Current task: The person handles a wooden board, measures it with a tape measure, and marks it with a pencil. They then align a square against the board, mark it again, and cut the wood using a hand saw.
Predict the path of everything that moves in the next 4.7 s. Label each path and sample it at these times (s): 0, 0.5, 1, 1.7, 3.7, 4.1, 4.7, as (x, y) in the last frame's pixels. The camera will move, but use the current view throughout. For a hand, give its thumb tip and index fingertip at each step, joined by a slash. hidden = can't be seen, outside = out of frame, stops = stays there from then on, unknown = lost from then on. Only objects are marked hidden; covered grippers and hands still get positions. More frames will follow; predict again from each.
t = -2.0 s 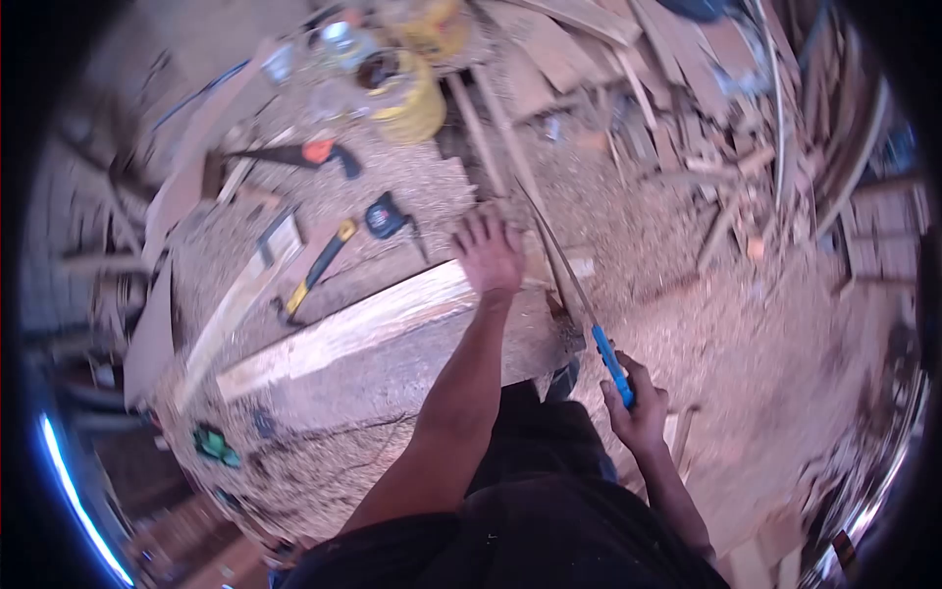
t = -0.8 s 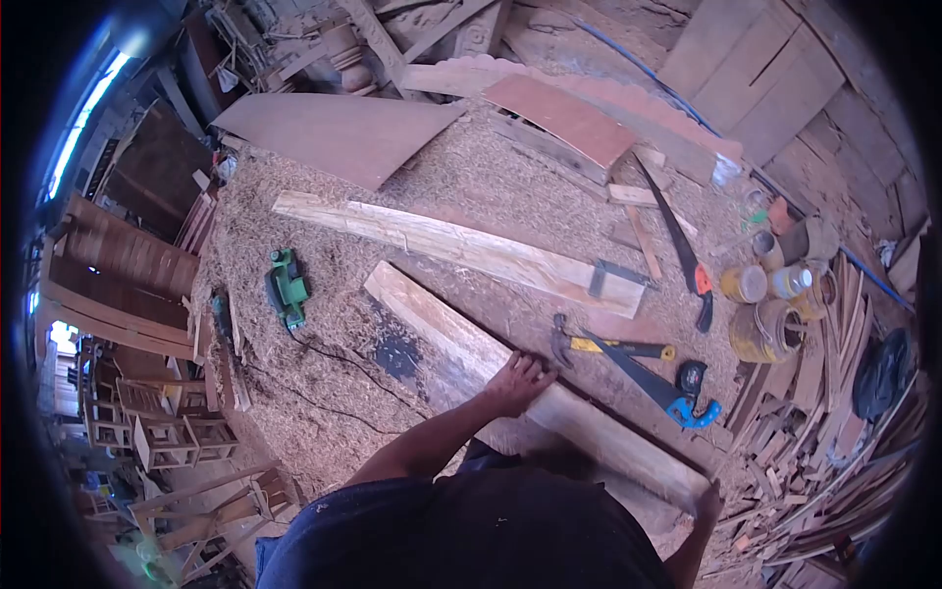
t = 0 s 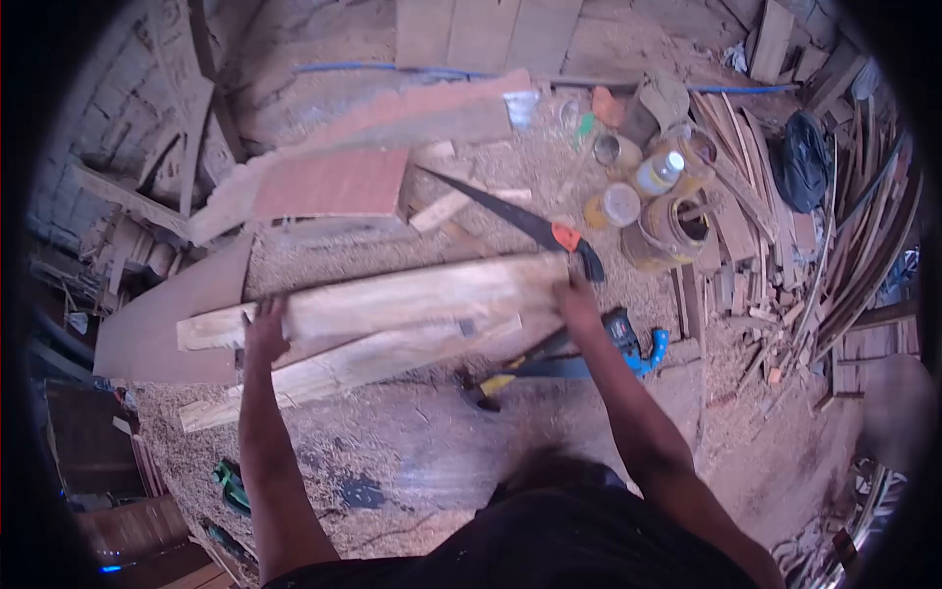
long pale curved wooden board: (386, 299) (374, 271) (397, 290) stops
long pale tapered wooden board: (353, 365) (358, 364) (338, 397) (360, 449) (467, 477) (552, 478) outside
metal try square: (473, 295) (473, 295) (480, 344) (502, 422) (481, 386) stops
left hand: (285, 345)/(280, 290) (426, 362)/(405, 315) (413, 430)/(414, 370) (419, 473)/(389, 455) (369, 465)/(365, 457) (376, 513)/(376, 496) unknown
right hand: (553, 284)/(550, 275) (539, 254)/(549, 232) (526, 404)/(507, 343) (543, 468)/(533, 449) (683, 496)/(679, 482) (749, 480)/(740, 456) (680, 511)/(677, 497)

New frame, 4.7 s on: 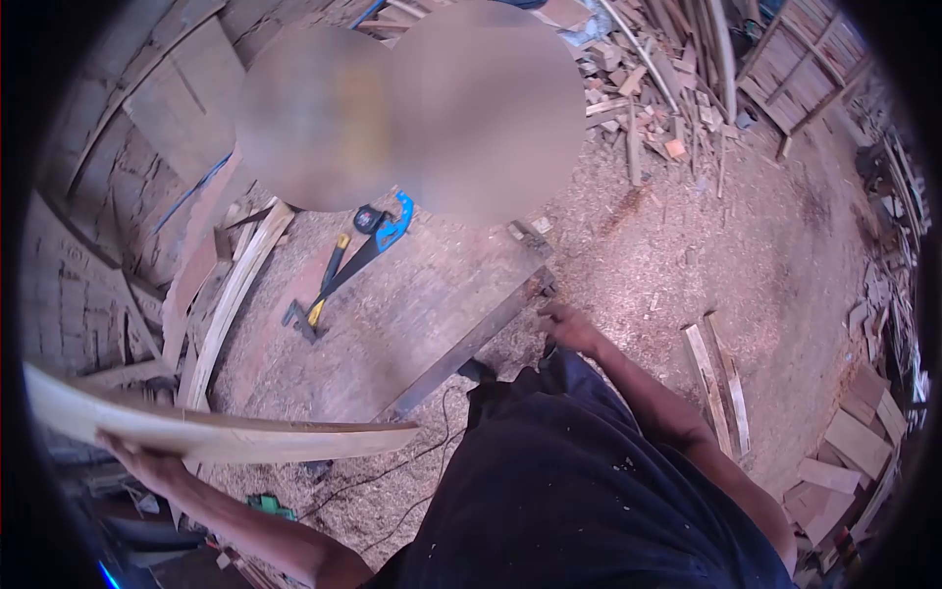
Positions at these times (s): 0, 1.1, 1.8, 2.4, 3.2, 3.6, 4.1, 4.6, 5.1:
long pale tapered wooden board: (206, 436) (397, 334) (407, 342) (407, 342) (419, 300) (423, 299) (422, 298) (420, 295) (414, 299)
metal try square: (299, 317) (299, 317) (299, 320) (300, 303) (502, 208) stops
yellow pencil: hidden hidden (384, 191) (574, 246) (626, 208) (581, 201) (517, 183) (552, 200) (542, 214)
left hand: (103, 435)/(109, 423) (352, 350)/(344, 347) (292, 322)/(282, 306) (285, 304)/(278, 296) (476, 200)/(468, 183) (477, 193)/(469, 181) (491, 192)/(469, 182) stops
right hand: (535, 325)/(536, 314) (138, 504)/(88, 445) (379, 241)/(384, 231) (563, 274)/(565, 266) (624, 206)/(627, 216) (583, 193)/(576, 196) (519, 185)/(512, 176) (535, 200)/(527, 193) (544, 216)/(535, 208)

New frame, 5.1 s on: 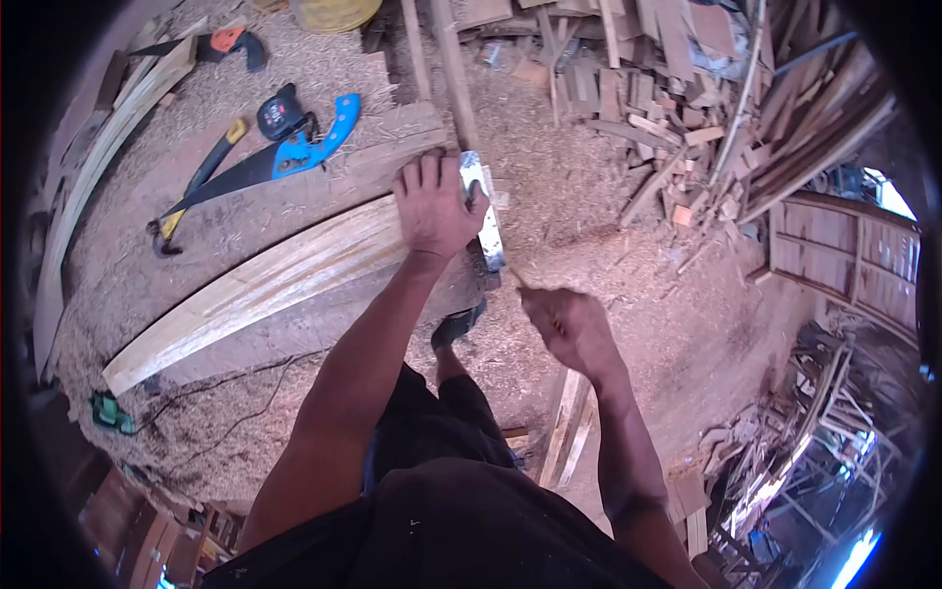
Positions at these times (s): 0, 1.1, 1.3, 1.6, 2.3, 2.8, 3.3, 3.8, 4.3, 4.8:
blue-handled hand saw: (258, 168) (258, 168) (258, 168) (258, 168) (334, 247) (490, 169) (474, 145) (486, 176) (486, 178) (507, 238)
long pale tapered wooden board: (294, 268) (233, 290) (242, 291) (247, 291) (288, 242) (285, 226) (288, 224) (285, 221) (275, 221) (261, 235)
metal try square: (483, 214) (145, 186) stops
left hand: (477, 187)/(455, 153) (178, 244)/(146, 222) (208, 341)/(171, 285) (195, 343)/(168, 286) (184, 325)/(154, 265) (431, 133)/(406, 120) (452, 139)/(413, 123) (453, 142)/(412, 123) (453, 141)/(414, 123) (428, 133)/(414, 127)

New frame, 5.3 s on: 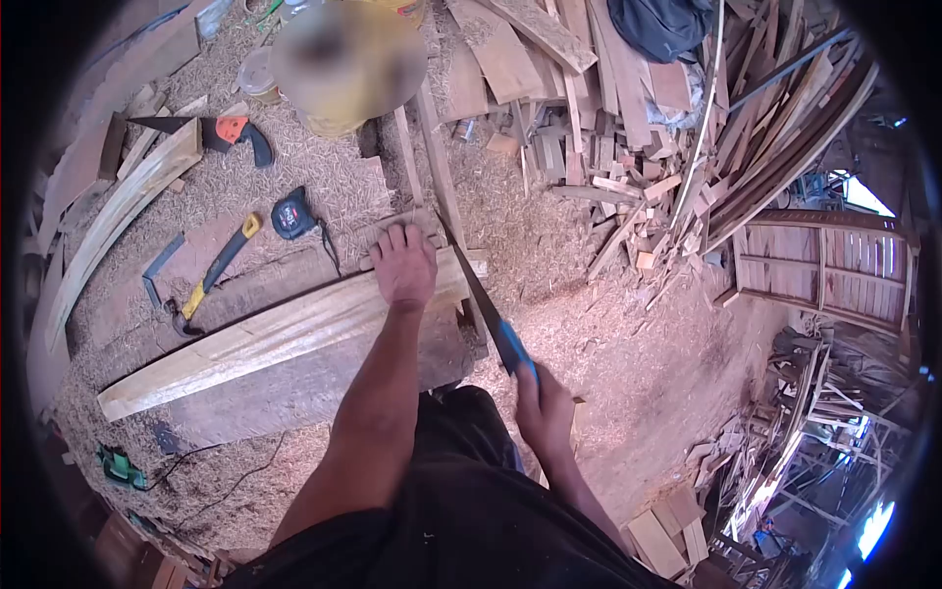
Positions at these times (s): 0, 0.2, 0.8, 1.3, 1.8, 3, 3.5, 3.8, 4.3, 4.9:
blue-handled hand saw: (492, 317) (461, 249) (450, 225) (452, 231) (455, 239) (462, 251) (460, 245) (487, 308) (493, 319) (455, 237)
right hand: (521, 360)/(515, 360) (491, 299)/(489, 303) (470, 261)/(472, 269) (478, 279)/(482, 285) (480, 288)/(480, 293) (489, 293)/(485, 296) (481, 290)/(481, 296) (506, 340)/(505, 336) (509, 349)/(508, 342) (474, 283)/(476, 285)

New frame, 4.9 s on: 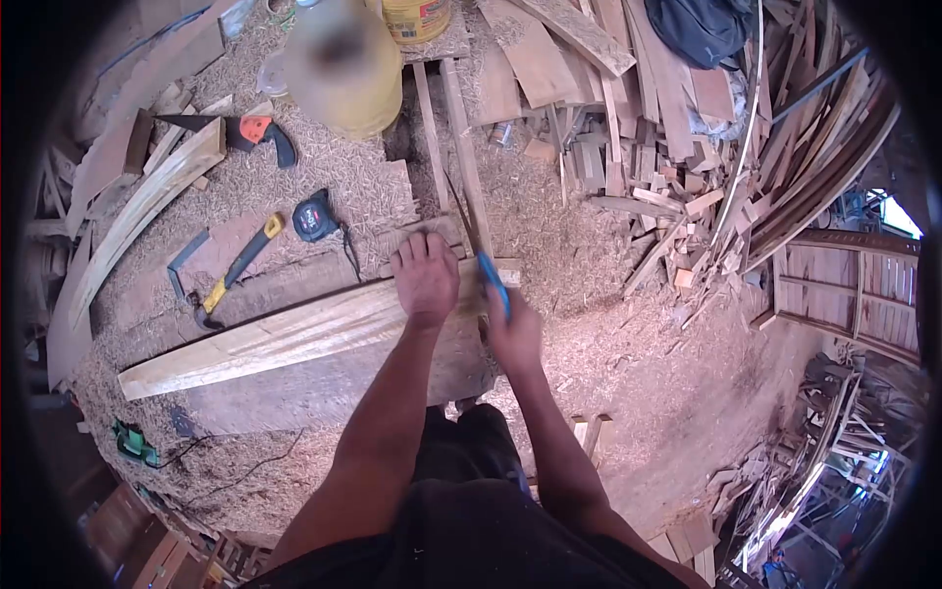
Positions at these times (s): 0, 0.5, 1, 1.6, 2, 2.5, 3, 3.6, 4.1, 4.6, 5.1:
blue-handled hand saw: (478, 249) (482, 257) (483, 261) (483, 257) (492, 287) (494, 291) (491, 286) (481, 254) stops
long pale tapered wooden board: (313, 330) (314, 327) (319, 329) (335, 326) (340, 322) (334, 322) (344, 319) (334, 323) (327, 324) (327, 326) (334, 322)
right hand: (494, 300)/(498, 301) (500, 312)/(504, 311) (498, 314)/(504, 312) (491, 303)/(498, 303) (501, 335)/(508, 329) (502, 337)/(509, 329) (499, 335)/(509, 324) (490, 288)/(497, 296) (493, 295)/(499, 302) (491, 296)/(497, 300) (494, 307)/(501, 308)

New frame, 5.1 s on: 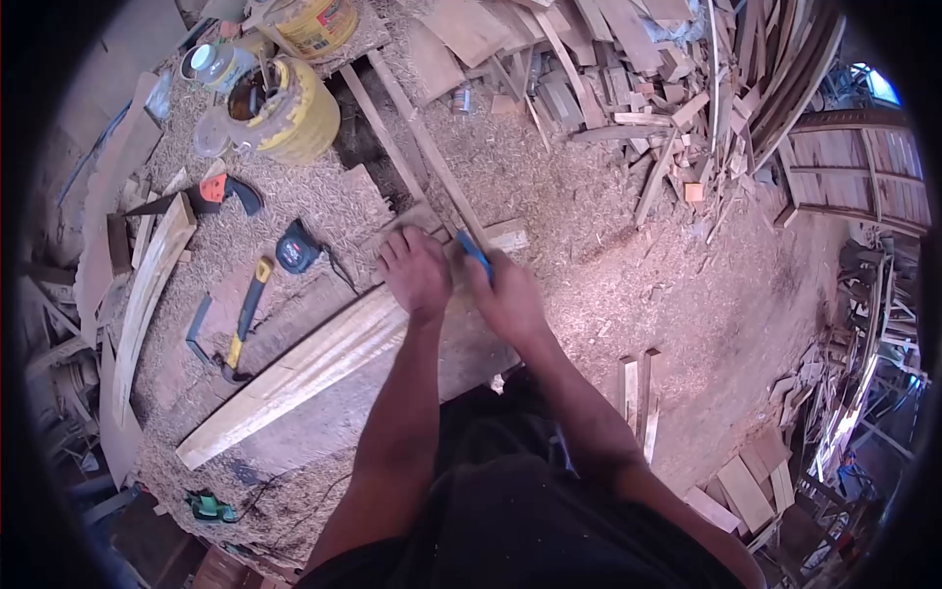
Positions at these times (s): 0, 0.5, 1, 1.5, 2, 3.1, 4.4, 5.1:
blue-handled hand saw: (462, 237) (466, 242) (473, 252) (472, 249) (472, 249) (469, 246) (530, 355) (462, 240)
right hand: (487, 283)/(498, 281) (489, 284)/(499, 282) (495, 305)/(504, 295) (495, 298)/(504, 292) (495, 294)/(504, 287) (483, 280)/(496, 282) (550, 396)/(557, 379) (486, 288)/(499, 293)

